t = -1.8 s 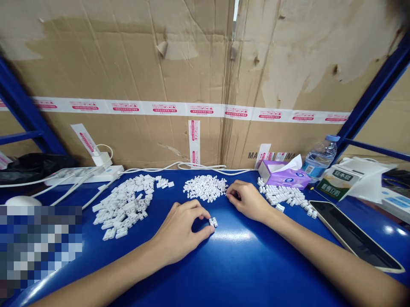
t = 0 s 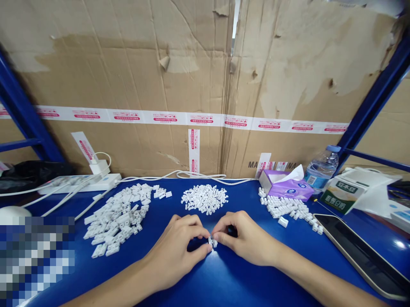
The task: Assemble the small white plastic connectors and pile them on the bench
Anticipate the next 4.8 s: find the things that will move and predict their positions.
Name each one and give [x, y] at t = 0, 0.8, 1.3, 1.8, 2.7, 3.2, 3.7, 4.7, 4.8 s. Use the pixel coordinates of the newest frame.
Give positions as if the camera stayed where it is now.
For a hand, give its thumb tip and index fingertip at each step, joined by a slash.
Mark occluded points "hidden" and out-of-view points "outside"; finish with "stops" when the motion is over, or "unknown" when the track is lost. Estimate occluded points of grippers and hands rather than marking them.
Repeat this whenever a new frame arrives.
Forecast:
white plastic connector housing: [212, 243] [211, 239] [211, 240] [211, 235] [213, 232] stops
small white plastic insert: [215, 243] [213, 239] [214, 241] [213, 234] [215, 231] stops
left hand: [210, 246]/[213, 246] [208, 241]/[210, 245] [207, 244]/[208, 246] [207, 243]/[211, 237] [197, 236]/[204, 219] [204, 246]/[206, 220] [195, 227]/[199, 219] [179, 209]/[185, 215] [177, 208]/[183, 211]
right hand: [215, 236]/[213, 244] [216, 247]/[212, 242] [217, 250]/[212, 246] [220, 240]/[215, 234] [220, 239]/[213, 222] [218, 250]/[213, 218] stops

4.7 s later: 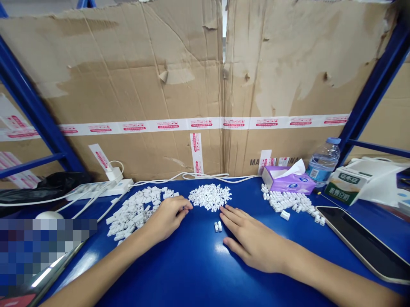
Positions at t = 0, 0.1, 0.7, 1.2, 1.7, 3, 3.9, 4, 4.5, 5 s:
left hand: [186, 208]/[192, 213] [185, 207]/[190, 209] [183, 210]/[188, 214] [196, 220]/[200, 228] [206, 231]/[212, 239] [213, 224]/[214, 232] [205, 227]/[213, 233] [204, 227]/[214, 234] [203, 222]/[209, 224] [209, 239]/[211, 214]

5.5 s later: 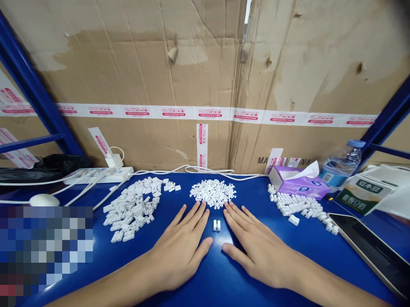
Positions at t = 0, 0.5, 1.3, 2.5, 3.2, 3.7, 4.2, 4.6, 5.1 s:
white plastic connector housing: hidden hidden hidden hidden [167, 208] [210, 227] [218, 237] [218, 234] [218, 232]
left hand: [212, 239]/[214, 213] [211, 235]/[211, 212] [210, 237]/[211, 212] [177, 200]/[180, 198] [169, 207]/[170, 207] [208, 226]/[209, 230] [214, 233]/[214, 235] [217, 243]/[217, 230] [213, 236]/[217, 226]
right hand: [222, 248]/[220, 211] [226, 234]/[222, 210] [230, 230]/[224, 231] [255, 207]/[250, 206] [248, 215]/[244, 214] [243, 219]/[239, 218] [222, 242]/[215, 238] [222, 239]/[216, 234] [222, 236]/[218, 228]

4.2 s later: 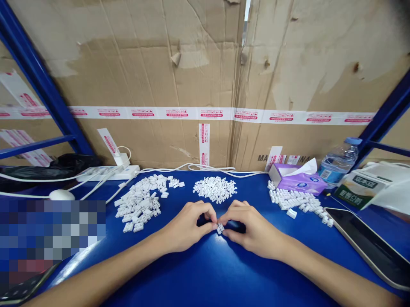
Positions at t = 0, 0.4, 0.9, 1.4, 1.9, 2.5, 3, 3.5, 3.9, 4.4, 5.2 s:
left hand: [216, 224]/[216, 226] [219, 233]/[219, 222] [216, 227]/[219, 219] [214, 229]/[215, 203] [214, 233]/[217, 208] [214, 228]/[218, 216] [216, 226]/[220, 224] stops
right hand: [224, 232]/[217, 228] [224, 230]/[218, 225] [224, 227]/[220, 220] [235, 208]/[230, 190] [237, 203]/[233, 206] [229, 221]/[219, 228] [224, 220]/[221, 219] [224, 220]/[220, 216] [224, 221]/[220, 216] [233, 224]/[220, 229] [224, 226]/[220, 224]

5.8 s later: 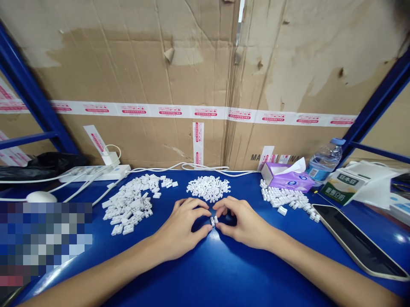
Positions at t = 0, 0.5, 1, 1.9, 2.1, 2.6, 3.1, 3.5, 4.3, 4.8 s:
left hand: [210, 225]/[215, 219] [193, 203]/[194, 200] [192, 197]/[197, 197] [205, 211]/[210, 217] [213, 220]/[217, 228] [212, 219]/[217, 224] [214, 218]/[216, 226] [211, 219]/[214, 226] stops
right hand: [219, 225]/[213, 213] [224, 225]/[220, 208] [223, 224]/[219, 210] [218, 222]/[215, 217] [216, 227]/[215, 222] [213, 235]/[213, 227] [213, 233]/[214, 227] [213, 233]/[213, 227] [215, 232]/[213, 228] [215, 231]/[212, 225]

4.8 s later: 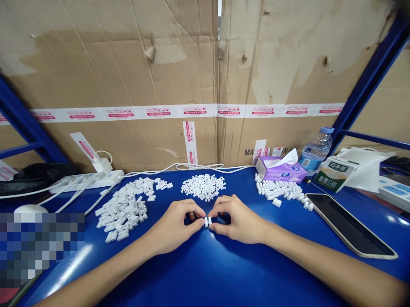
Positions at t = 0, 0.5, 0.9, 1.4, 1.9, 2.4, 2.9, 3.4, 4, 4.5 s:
white plastic connector housing: hidden hidden hidden hidden hidden hidden hidden hidden [177, 198] [197, 214]
left hand: [204, 220]/[209, 222] [201, 227]/[205, 207] unknown
right hand: [211, 228]/[207, 223] [211, 224]/[209, 208] [213, 231]/[216, 202] [212, 232]/[216, 202] [214, 232]/[198, 213] [245, 198]/[241, 201] [261, 191]/[253, 190] [233, 204]/[231, 205] [230, 205]/[229, 206] [226, 209]/[225, 211]

